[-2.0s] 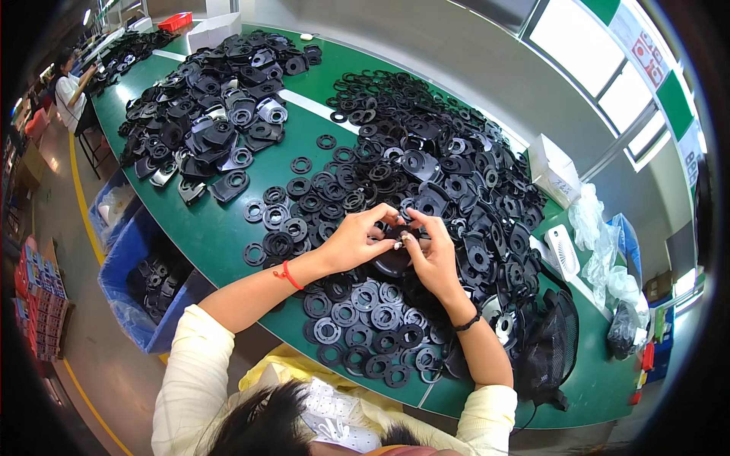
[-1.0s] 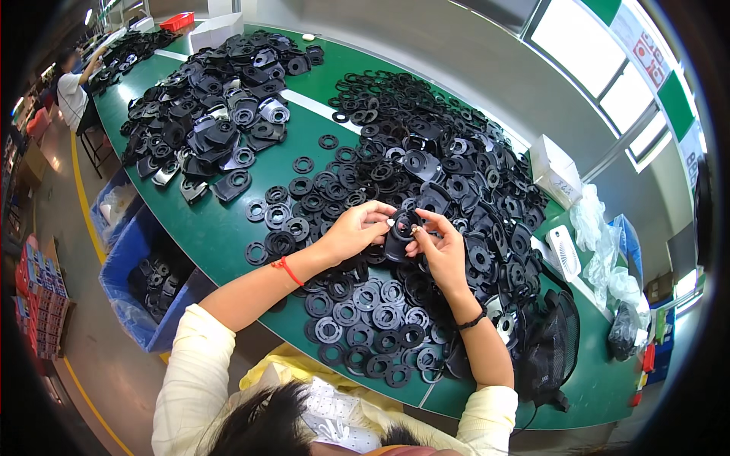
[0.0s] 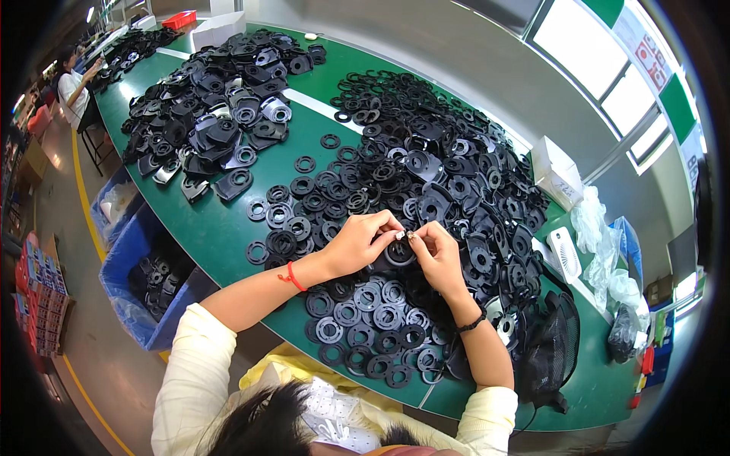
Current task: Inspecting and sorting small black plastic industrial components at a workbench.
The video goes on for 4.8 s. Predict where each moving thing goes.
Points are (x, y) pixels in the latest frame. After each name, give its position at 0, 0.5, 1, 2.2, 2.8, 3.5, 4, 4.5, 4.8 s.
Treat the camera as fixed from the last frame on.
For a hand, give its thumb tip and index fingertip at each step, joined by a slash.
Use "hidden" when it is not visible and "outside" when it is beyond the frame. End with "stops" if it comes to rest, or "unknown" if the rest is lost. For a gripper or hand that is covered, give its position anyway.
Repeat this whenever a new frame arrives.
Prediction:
black plastic plate with round hole: (398, 249) (410, 221) (402, 232) (409, 223) (411, 218) (242, 112) hidden hidden hidden
heap of flat black plastic rings: (372, 326) (372, 326) (372, 326) (372, 326) (372, 326) (372, 326) (372, 326) (362, 310) (368, 309)
left hand: (397, 235)/(397, 230) (396, 219)/(395, 200) (398, 232)/(407, 213) (390, 218)/(393, 218) (390, 214)/(395, 214) (252, 117)/(246, 113) (277, 284)/(286, 191) (319, 292)/(322, 216) (330, 292)/(343, 216)
right hand: (411, 237)/(413, 241) (434, 227)/(434, 225) (411, 236)/(406, 246) (406, 243)/(406, 250) (412, 236)/(409, 247) (411, 233)/(405, 233) (402, 252)/(402, 245) (395, 252)/(398, 236) (390, 260)/(394, 233)

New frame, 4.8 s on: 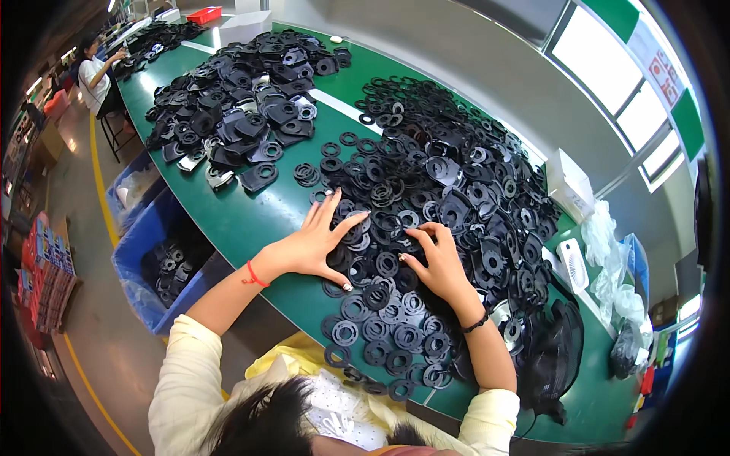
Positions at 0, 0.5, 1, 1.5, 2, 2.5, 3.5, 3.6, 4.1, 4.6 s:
heap of flat black plastic rings: (382, 304) (383, 308) (383, 308) (383, 308) (382, 303) (376, 281) (389, 264) (392, 262) (404, 279) (398, 288)
small bunch of black plastic rings: (365, 381) (365, 381) (357, 381) (357, 380) (360, 384) (348, 399) hidden hidden hidden hidden
left hand: (347, 286)/(365, 213) (345, 306)/(366, 248) (341, 388)/(352, 382) (361, 387)/(380, 367) (357, 385)/(372, 378) (347, 403)/(363, 393) (406, 312)/(430, 284) (423, 313)/(445, 279) (449, 257)/(456, 229) (423, 226)/(429, 202)
right hand: (406, 258)/(412, 232) (408, 254)/(413, 232) (437, 236)/(437, 218) (431, 377)/(432, 350) (380, 376)/(368, 355) (386, 343)/(368, 326) (469, 234)/(463, 226) (493, 223)/(488, 215) (469, 238)/(466, 234) (442, 240)/(452, 225)

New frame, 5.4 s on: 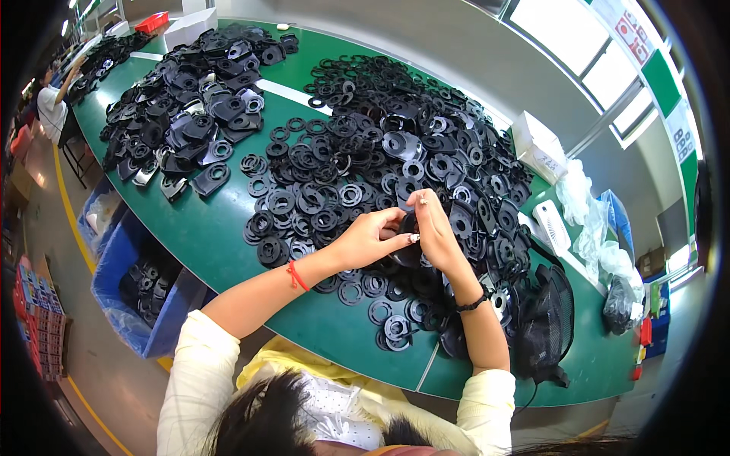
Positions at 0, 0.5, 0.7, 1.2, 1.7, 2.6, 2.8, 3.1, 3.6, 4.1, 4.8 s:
black plastic plate with round hole: (408, 234) (387, 195) (389, 198) (406, 216) (396, 210) (397, 227) (398, 239) (400, 237) (401, 203) (399, 210) (414, 193)
thin black plastic ring: hidden (423, 232) (426, 231) (427, 190) (405, 194) (409, 209) hidden hidden hidden hidden hidden
left hand: (410, 238)/(413, 227) (376, 187)/(387, 188) (377, 188)/(388, 190) (397, 203)/(405, 206) (381, 192)/(394, 200) (389, 200)/(394, 206) (397, 213)/(397, 222) (398, 214)/(400, 218) (396, 201)/(401, 187) (398, 210)/(399, 194) (392, 193)/(397, 199)
right hand: (422, 198)/(412, 204) (418, 244)/(423, 216) (423, 237)/(434, 221) (427, 201)/(432, 174) (410, 212)/(420, 187) (408, 209)/(424, 194) (414, 209)/(413, 210) (414, 209)/(415, 212) (416, 202)/(418, 216) (412, 209)/(420, 227) (414, 206)/(404, 207)

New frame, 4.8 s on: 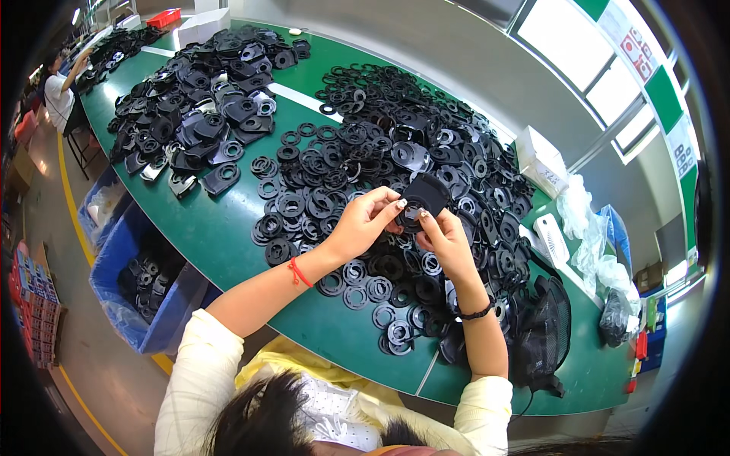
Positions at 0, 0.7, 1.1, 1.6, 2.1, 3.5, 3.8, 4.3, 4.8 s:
black plastic plate with round hole: (422, 202) (419, 214) (409, 235) (401, 244) (401, 243) (391, 233) (391, 230) (396, 230) (296, 122)
left hand: (400, 201)/(404, 208) (398, 203)/(397, 210) (402, 215)/(398, 218) (399, 218)/(394, 219) (401, 211)/(398, 215) (401, 208)/(402, 214) (403, 213)/(404, 216) (408, 211)/(408, 211) (287, 123)/(293, 126)
right hand: (421, 215)/(411, 216) (415, 217)/(428, 186) (417, 218)/(416, 218) (412, 225)/(413, 229) (420, 221)/(415, 211) (409, 232)/(412, 231) (407, 226)/(406, 217) (419, 218)/(417, 225) (424, 214)/(424, 221)

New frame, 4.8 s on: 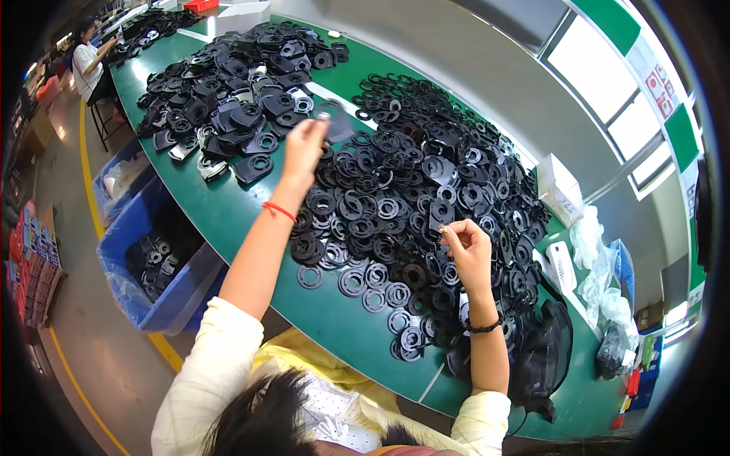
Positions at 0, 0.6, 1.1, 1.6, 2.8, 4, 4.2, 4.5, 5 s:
black plastic plate with round hole: (441, 214) (441, 214) (441, 214) (441, 214) (441, 214) (425, 221) (417, 215) (400, 199) (406, 227)
thin black plastic ring: hidden hidden hidden hidden hidden hidden hidden (425, 247) (442, 230)
left hand: (324, 122)/(330, 126) (342, 132)/(348, 144) (377, 151)/(411, 189) (393, 169)/(418, 208) (393, 171)/(414, 210) (408, 206)/(413, 219) (408, 199)/(409, 205) (396, 185)/(397, 190) (410, 218)/(407, 214)
right hand: (448, 226)/(447, 233) (452, 224)/(443, 232) (559, 306)/(421, 284) (585, 415)/(435, 435) (545, 454)/(497, 454) (436, 236)/(439, 227) (412, 251)/(420, 233) (414, 249)/(424, 243) (439, 224)/(438, 223)

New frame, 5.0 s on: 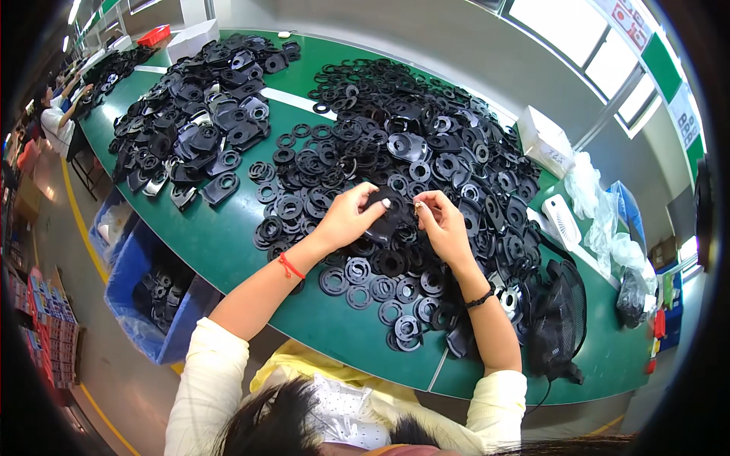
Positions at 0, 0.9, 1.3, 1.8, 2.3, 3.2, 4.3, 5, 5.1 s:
black plastic plate with round hole: (383, 214) (391, 235) (383, 219) (382, 201) (391, 222) (395, 241) (400, 216) (414, 197) (413, 198)
thin black plastic ring: (421, 210) (425, 227) (408, 209) (406, 203) (401, 207) hidden hidden hidden hidden
left hand: (385, 205)/(382, 201) (411, 237)/(406, 229) (389, 209)/(389, 210) (362, 181)/(366, 166) (380, 195)/(394, 192) (392, 219)/(391, 221) (397, 216)/(399, 196) (394, 204)/(397, 205) (392, 200)/(396, 206)
right hand: (416, 205)/(415, 204) (450, 190)/(426, 202) (401, 224)/(418, 185) (401, 226)/(411, 187) (401, 230)/(409, 189) (410, 214)/(408, 213) (411, 216)/(405, 235) (418, 209)/(413, 223) (415, 213)/(410, 225)

